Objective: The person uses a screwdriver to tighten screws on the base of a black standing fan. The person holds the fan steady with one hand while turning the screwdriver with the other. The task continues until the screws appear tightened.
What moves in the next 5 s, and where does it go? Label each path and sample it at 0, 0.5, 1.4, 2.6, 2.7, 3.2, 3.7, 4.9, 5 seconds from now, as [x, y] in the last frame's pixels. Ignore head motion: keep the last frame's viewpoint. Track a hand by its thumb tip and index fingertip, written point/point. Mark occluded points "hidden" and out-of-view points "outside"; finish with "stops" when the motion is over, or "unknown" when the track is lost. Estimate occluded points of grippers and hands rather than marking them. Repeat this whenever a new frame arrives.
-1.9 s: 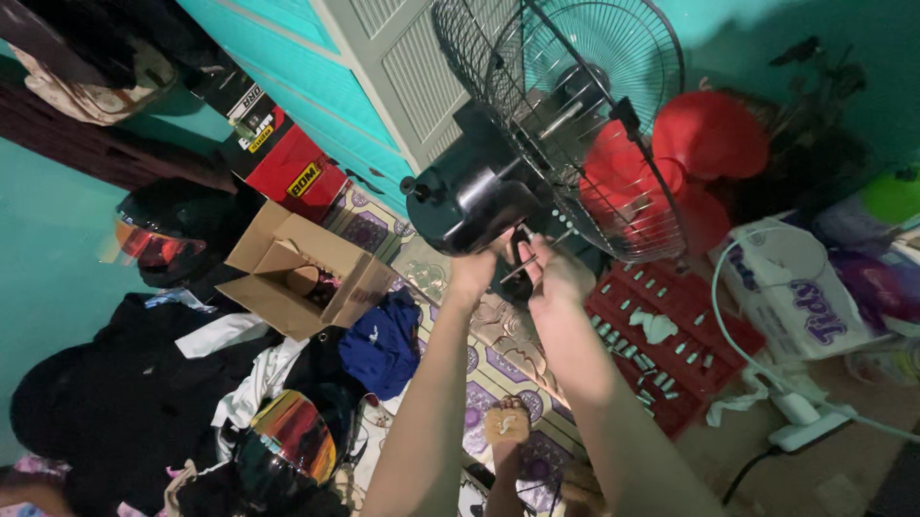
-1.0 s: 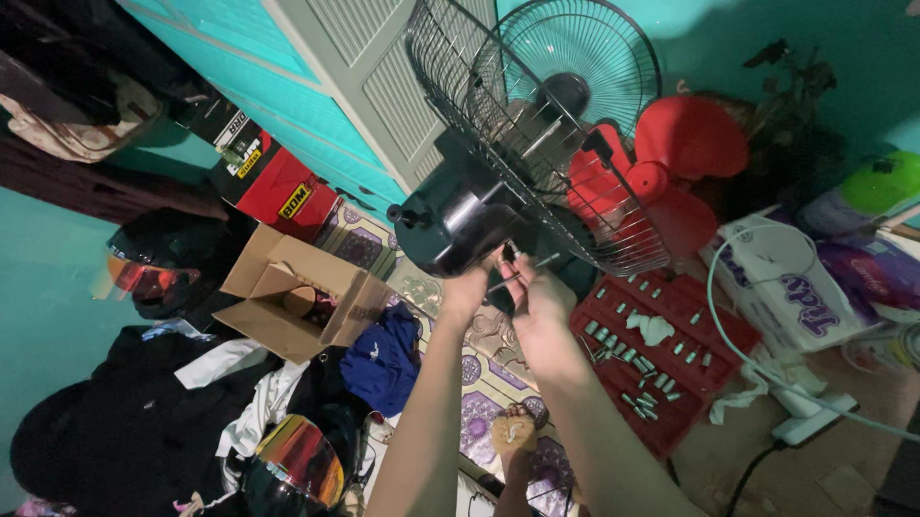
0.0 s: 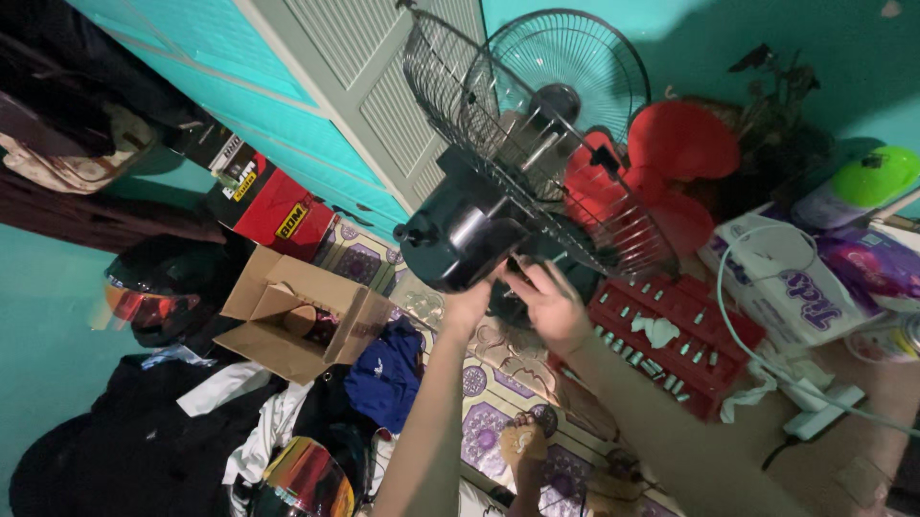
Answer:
left hand: [502, 264]/[492, 248] [493, 276]/[497, 269] [510, 293]/[521, 287] [507, 298]/[510, 289] [508, 294]/[509, 287] [522, 283]/[515, 282] [524, 285]/[517, 290] [496, 266]/[488, 252] [494, 271]/[481, 254]
right hand: [535, 295]/[503, 271] [523, 295]/[499, 274] [530, 266]/[538, 247] [527, 294]/[519, 283] [523, 288]/[519, 279] [531, 281]/[528, 269] [540, 276]/[551, 270] [529, 271]/[526, 258] [530, 269]/[534, 254]

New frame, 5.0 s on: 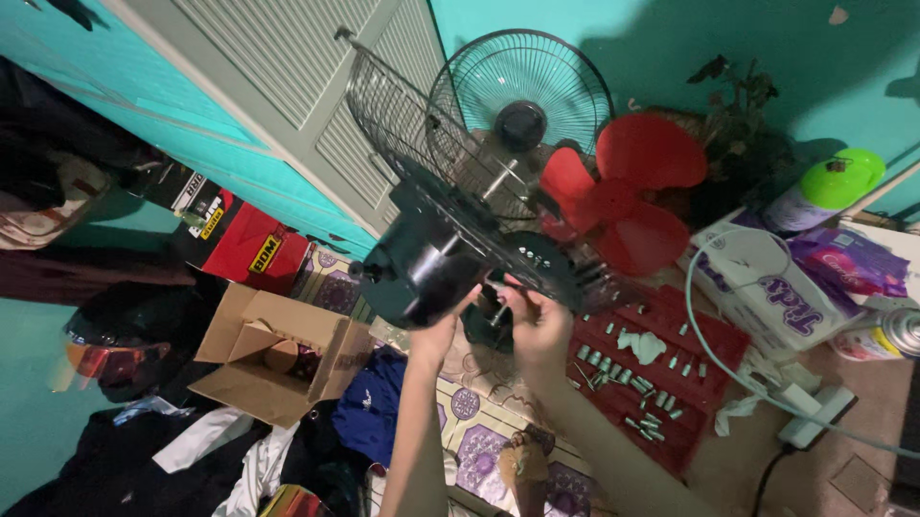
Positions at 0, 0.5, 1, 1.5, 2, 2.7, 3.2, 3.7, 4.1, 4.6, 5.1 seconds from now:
left hand: [473, 294]/[460, 277] [469, 296]/[464, 280] [470, 302]/[464, 288] [478, 300]/[466, 276] [468, 306]/[458, 285] [462, 302]/[452, 280] [464, 296]/[458, 279] [461, 322]/[375, 250] [455, 308]/[384, 247] [456, 308]/[387, 247] [459, 315]/[389, 252]
right hand: [507, 292]/[510, 277] [510, 299]/[510, 286] [505, 301]/[506, 292] [509, 311]/[501, 292] [514, 321]/[488, 296] [506, 300]/[505, 288] [500, 294]/[502, 290] [501, 305]/[498, 302] [512, 325]/[500, 310] [502, 291]/[503, 281] [504, 287]/[503, 282]

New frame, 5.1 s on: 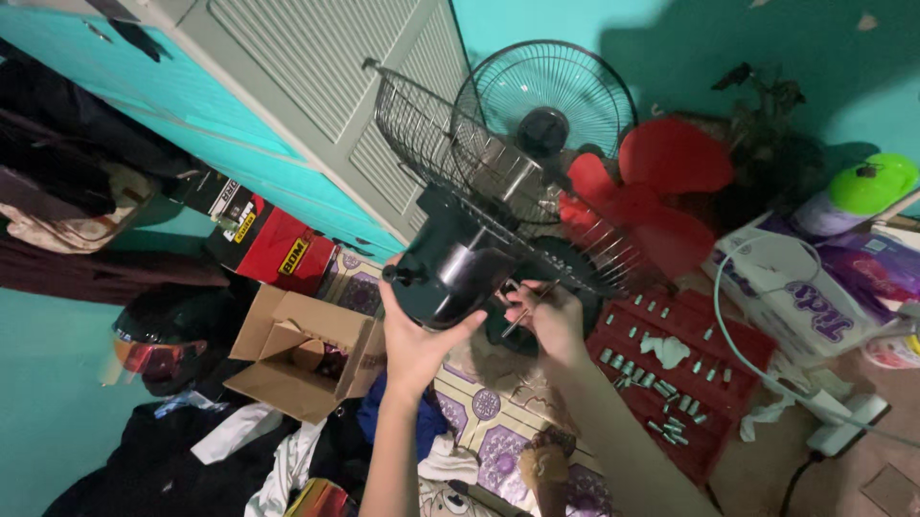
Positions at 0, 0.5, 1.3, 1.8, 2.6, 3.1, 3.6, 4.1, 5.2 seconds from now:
metal T-handle screwdriver: [525, 309] [525, 302] [512, 288] [507, 292] [528, 297] [524, 300] [529, 298] stops
right hand: [524, 289]/[523, 285] [524, 289]/[520, 287] [522, 313]/[507, 295] [524, 311]/[511, 285] [531, 299]/[529, 284] [531, 309]/[527, 284] [525, 297]/[520, 292] [517, 301]/[524, 292] [519, 294]/[526, 286]

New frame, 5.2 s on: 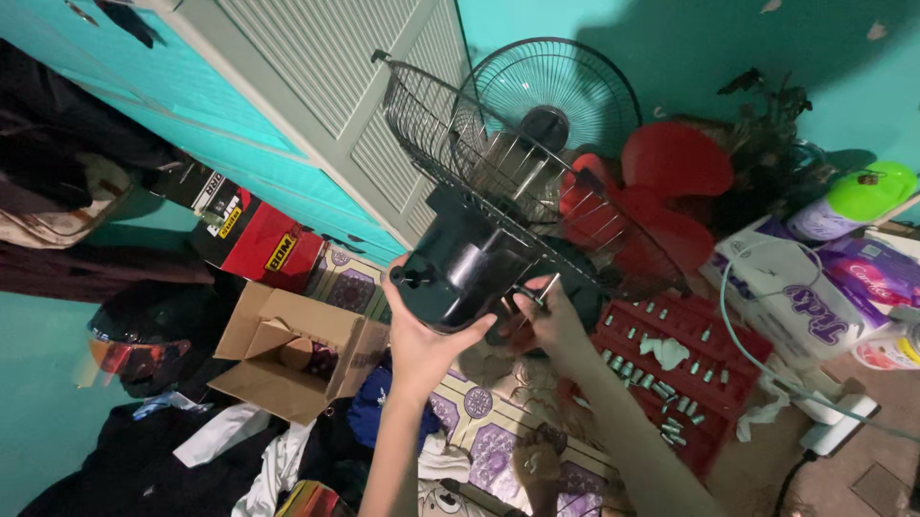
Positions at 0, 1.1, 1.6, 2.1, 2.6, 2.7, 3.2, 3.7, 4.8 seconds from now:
left hand: [492, 321]/[417, 256] [490, 319]/[415, 253] [487, 318]/[412, 254] [488, 322]/[414, 256] [486, 326]/[415, 256] [488, 321]/[416, 258] [503, 311]/[414, 264] [504, 312]/[423, 265] [509, 325]/[409, 281]
right hand: [521, 295]/[527, 288] [526, 307]/[555, 283] [537, 323]/[516, 294] [535, 295]/[546, 281] [532, 307]/[533, 299] [529, 309]/[529, 303] [544, 308]/[524, 296] [541, 287]/[538, 281] [544, 302]/[536, 292]

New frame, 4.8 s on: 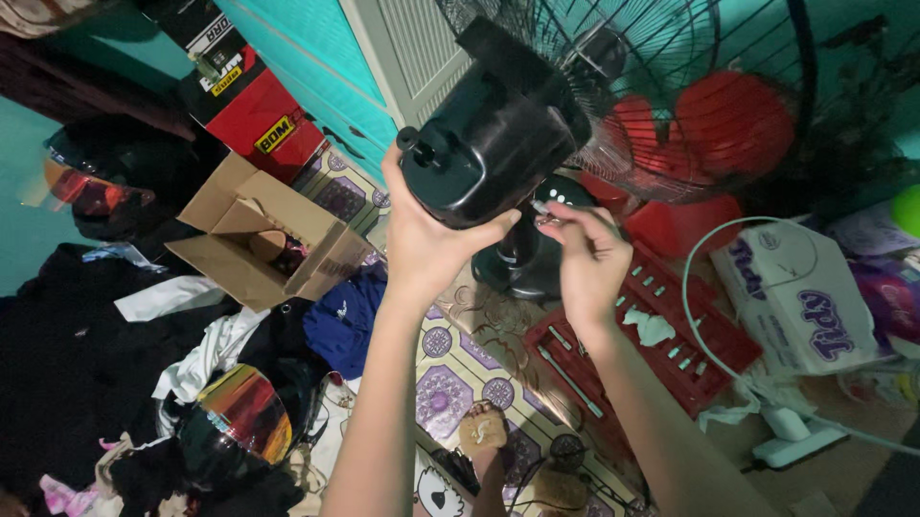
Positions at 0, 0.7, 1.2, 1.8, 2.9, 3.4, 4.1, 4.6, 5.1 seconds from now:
left hand: [514, 217]/[411, 135] [515, 210]/[417, 128] [518, 211]/[419, 127] [514, 211]/[419, 126] [513, 205]/[423, 123] [513, 205]/[421, 119] [511, 204]/[421, 129] [514, 207]/[428, 125] [485, 234]/[438, 199]
right hand: [557, 219]/[552, 204] [545, 219]/[559, 208] [537, 222]/[558, 199] [535, 222]/[584, 179] [554, 216]/[549, 181] [546, 211]/[542, 194] [533, 225]/[540, 191] [532, 231]/[589, 198] [536, 229]/[569, 200]

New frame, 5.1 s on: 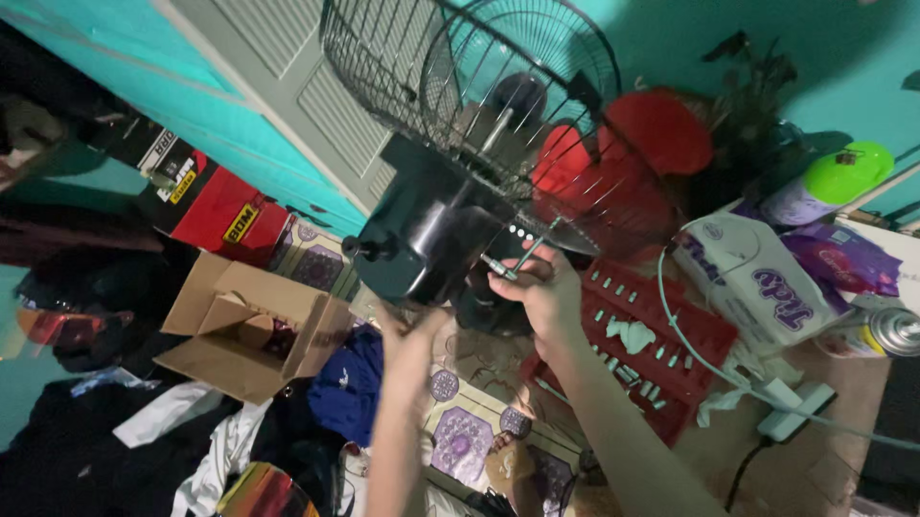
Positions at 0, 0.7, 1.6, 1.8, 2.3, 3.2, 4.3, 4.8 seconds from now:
metal T-handle screwdriver: [515, 269] [511, 276] [508, 275] [507, 276] [504, 277] [499, 285] [503, 277] [503, 277]
left hand: [450, 304]/[400, 275] [498, 266]/[497, 271] [495, 261]/[502, 266] [496, 262]/[501, 267] [496, 263]/[495, 266] [492, 267]/[495, 282] stops
right hand: [498, 280]/[523, 243] [534, 258]/[523, 254] [526, 261]/[531, 252] [520, 260]/[530, 253] [527, 262]/[518, 256] [469, 313]/[515, 267] [474, 310]/[494, 283] [480, 309]/[492, 287]

